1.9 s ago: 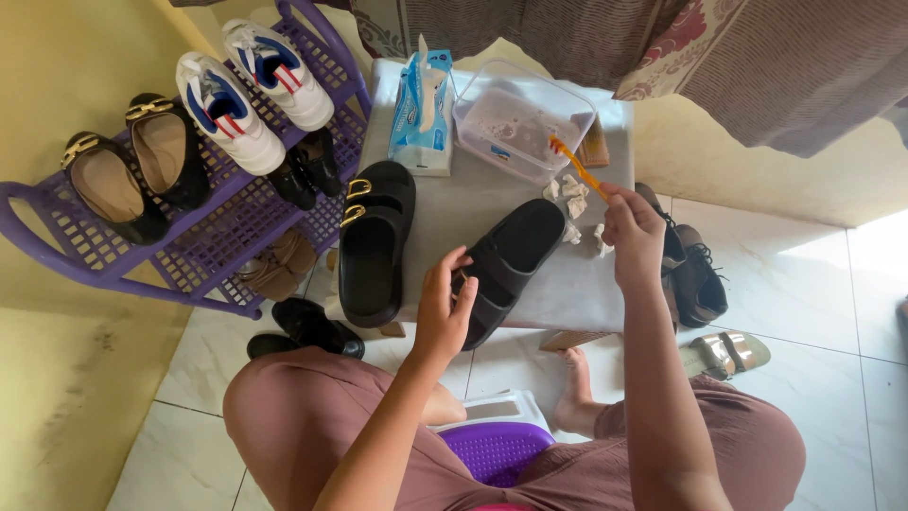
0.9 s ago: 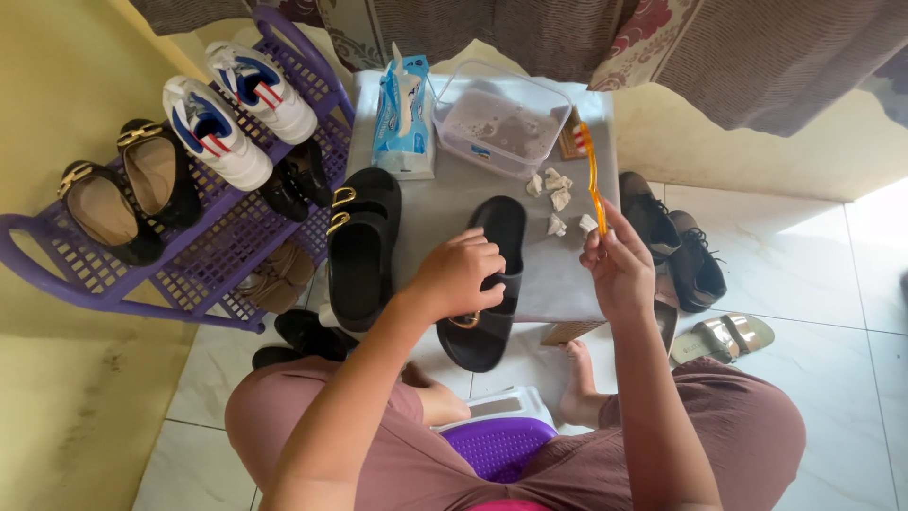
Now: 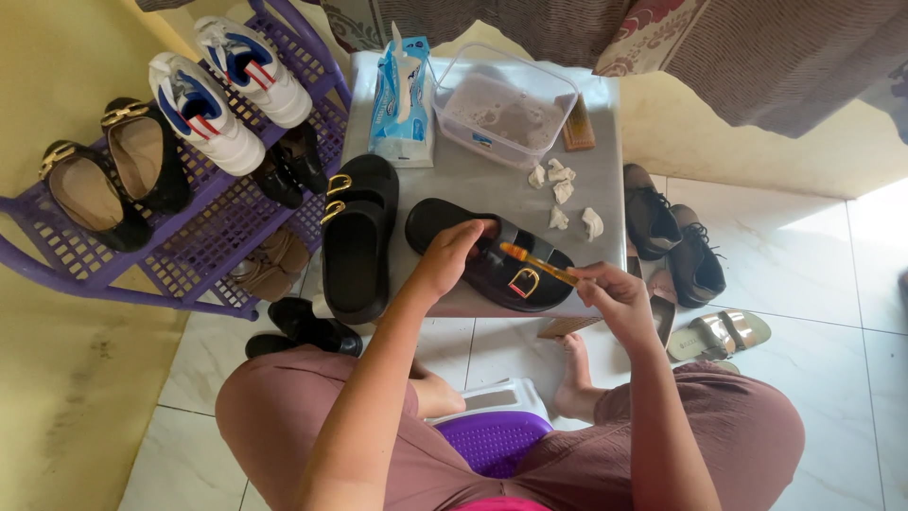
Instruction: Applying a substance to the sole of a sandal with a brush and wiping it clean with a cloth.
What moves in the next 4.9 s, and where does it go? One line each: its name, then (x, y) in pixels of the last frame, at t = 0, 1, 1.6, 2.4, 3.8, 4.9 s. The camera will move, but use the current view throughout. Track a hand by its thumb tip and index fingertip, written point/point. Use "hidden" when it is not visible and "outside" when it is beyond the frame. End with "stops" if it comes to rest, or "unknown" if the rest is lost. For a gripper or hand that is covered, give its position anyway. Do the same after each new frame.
orange toothbrush: (552, 270) (544, 269) (538, 263) (529, 276) (548, 256) (567, 244)
left hand: (482, 220)/(500, 223) (459, 225)/(484, 236) (460, 226)/(485, 235) (472, 218)/(492, 222) stops
right hand: (581, 287)/(571, 272) (572, 284)/(568, 273) (566, 266)/(560, 260) (565, 286)/(558, 279) (591, 260)/(597, 241) (610, 228)/(611, 226)

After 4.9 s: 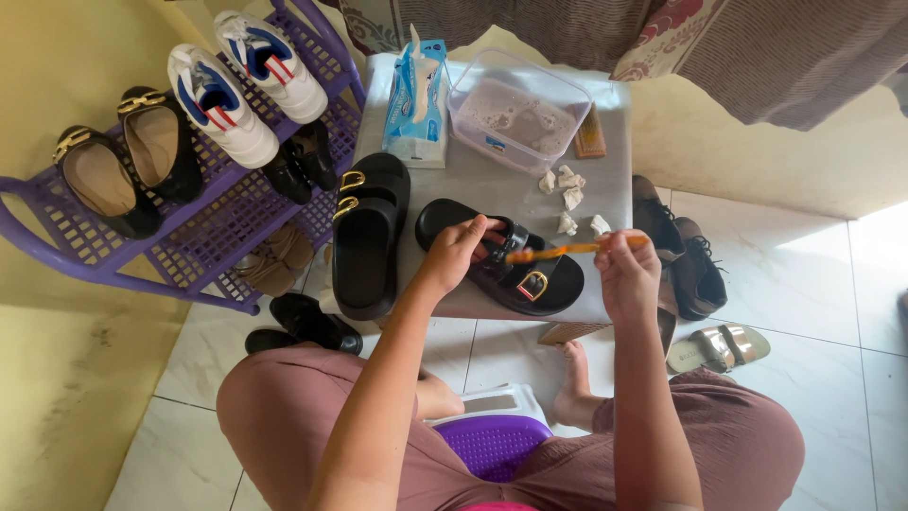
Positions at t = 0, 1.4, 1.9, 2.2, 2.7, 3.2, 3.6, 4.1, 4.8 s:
orange toothbrush: (575, 248) (566, 258) (563, 260) (558, 263) (560, 261) (576, 262) (577, 259) (567, 259) (582, 240)
right hand: (618, 235)/(618, 233) (609, 243)/(611, 243) (605, 247)/(610, 247) (593, 249)/(603, 252) (599, 244)/(607, 249) (617, 246)/(622, 249) (620, 240)/(625, 241) (605, 240)/(608, 241) (628, 237)/(628, 236)

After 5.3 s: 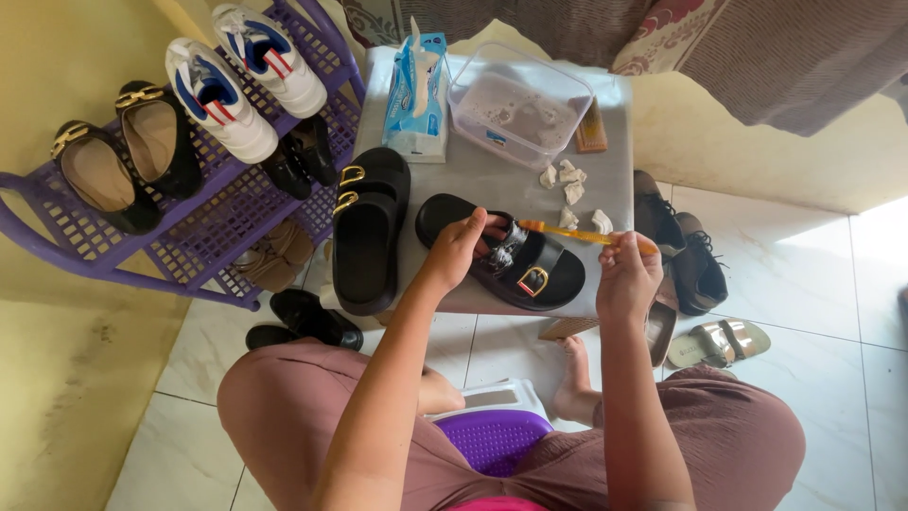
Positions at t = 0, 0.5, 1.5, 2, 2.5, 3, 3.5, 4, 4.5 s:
orange toothbrush: (586, 236) (587, 244) (576, 238) (572, 239) (573, 242) (575, 248) (592, 242) (583, 251) (578, 254)

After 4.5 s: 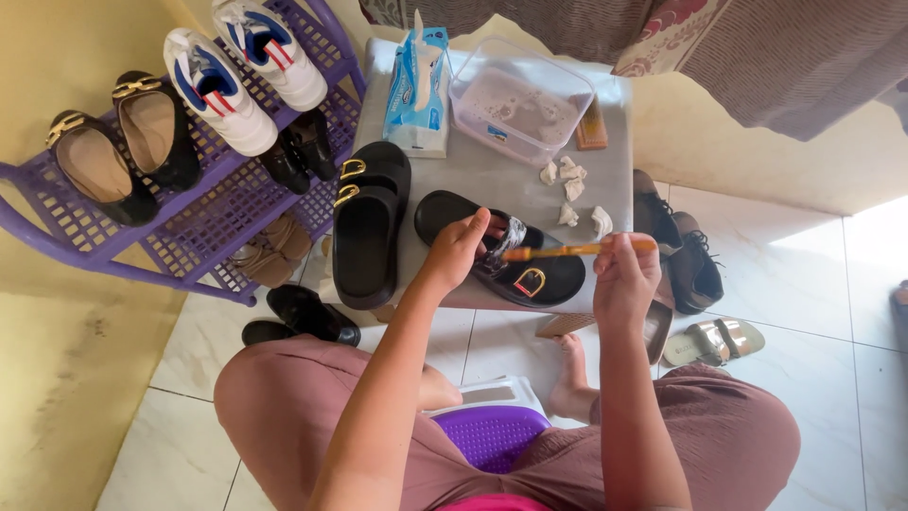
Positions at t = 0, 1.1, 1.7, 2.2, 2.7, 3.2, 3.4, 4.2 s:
orange toothbrush: (579, 250) (567, 251) (568, 251) (565, 251) (559, 255) (571, 259) (583, 253) (600, 239)
left hand: (483, 207)/(503, 226) (471, 200)/(508, 222) (469, 197)/(505, 219) (475, 205)/(501, 242) (476, 203)/(504, 245) (478, 204)/(506, 240) (476, 202)/(505, 237) (475, 202)/(504, 229)
right hand: (623, 235)/(624, 237) (610, 235)/(616, 241) (609, 238)/(612, 240) (607, 236)/(611, 239) (600, 237)/(603, 238) (610, 241)/(613, 242) (626, 239)/(630, 241) (645, 233)/(650, 236)

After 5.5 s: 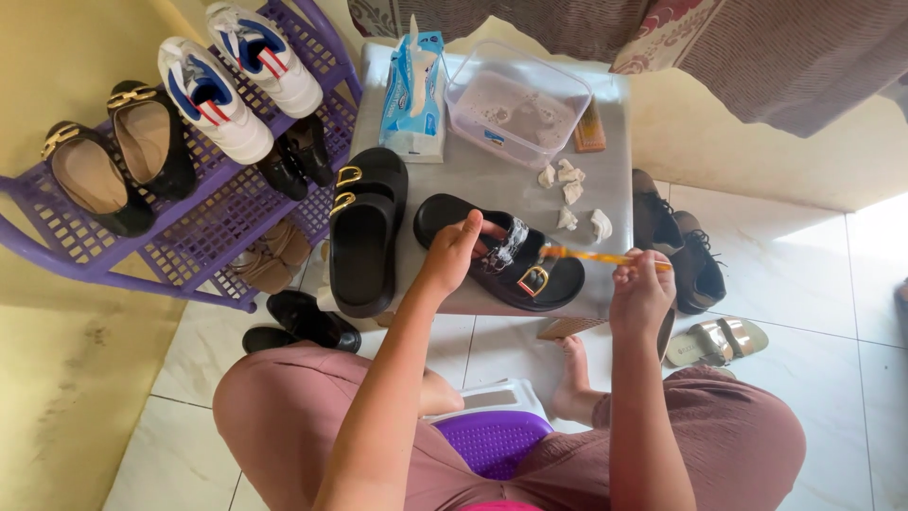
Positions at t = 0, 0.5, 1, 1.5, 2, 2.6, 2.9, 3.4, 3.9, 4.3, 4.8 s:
left hand: (474, 210)/(501, 232) (484, 224)/(494, 246) stops
right hand: (648, 252)/(646, 252) (649, 250)/(649, 251) (652, 253)/(655, 253) (648, 253)/(652, 256) (657, 254)/(660, 258) (650, 253)/(654, 255) (656, 255)/(658, 255) (655, 253)/(661, 254) (659, 248)/(666, 246) (661, 248)/(669, 248) (667, 250)/(675, 251)

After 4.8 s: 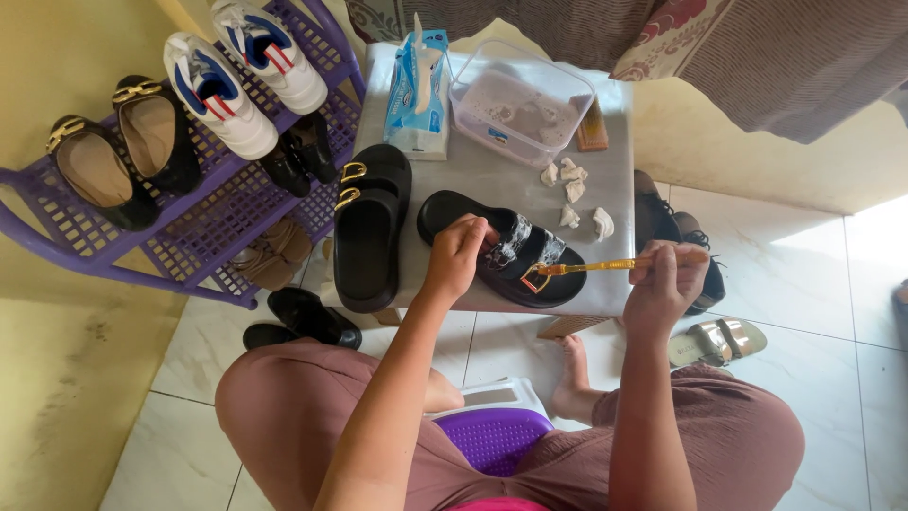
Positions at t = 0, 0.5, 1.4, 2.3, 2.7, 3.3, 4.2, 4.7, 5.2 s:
orange toothbrush: (619, 264) (606, 265) (584, 275) (581, 283) (573, 284) (572, 282) (576, 285) (599, 282) (594, 280)
right hand: (668, 248)/(676, 249) (655, 245)/(664, 247) (624, 253)/(630, 258) (594, 269)/(603, 271) (585, 270)/(596, 269) (585, 268)/(596, 267) (591, 274)/(602, 275) (617, 264)/(628, 268) (612, 261)/(622, 267)

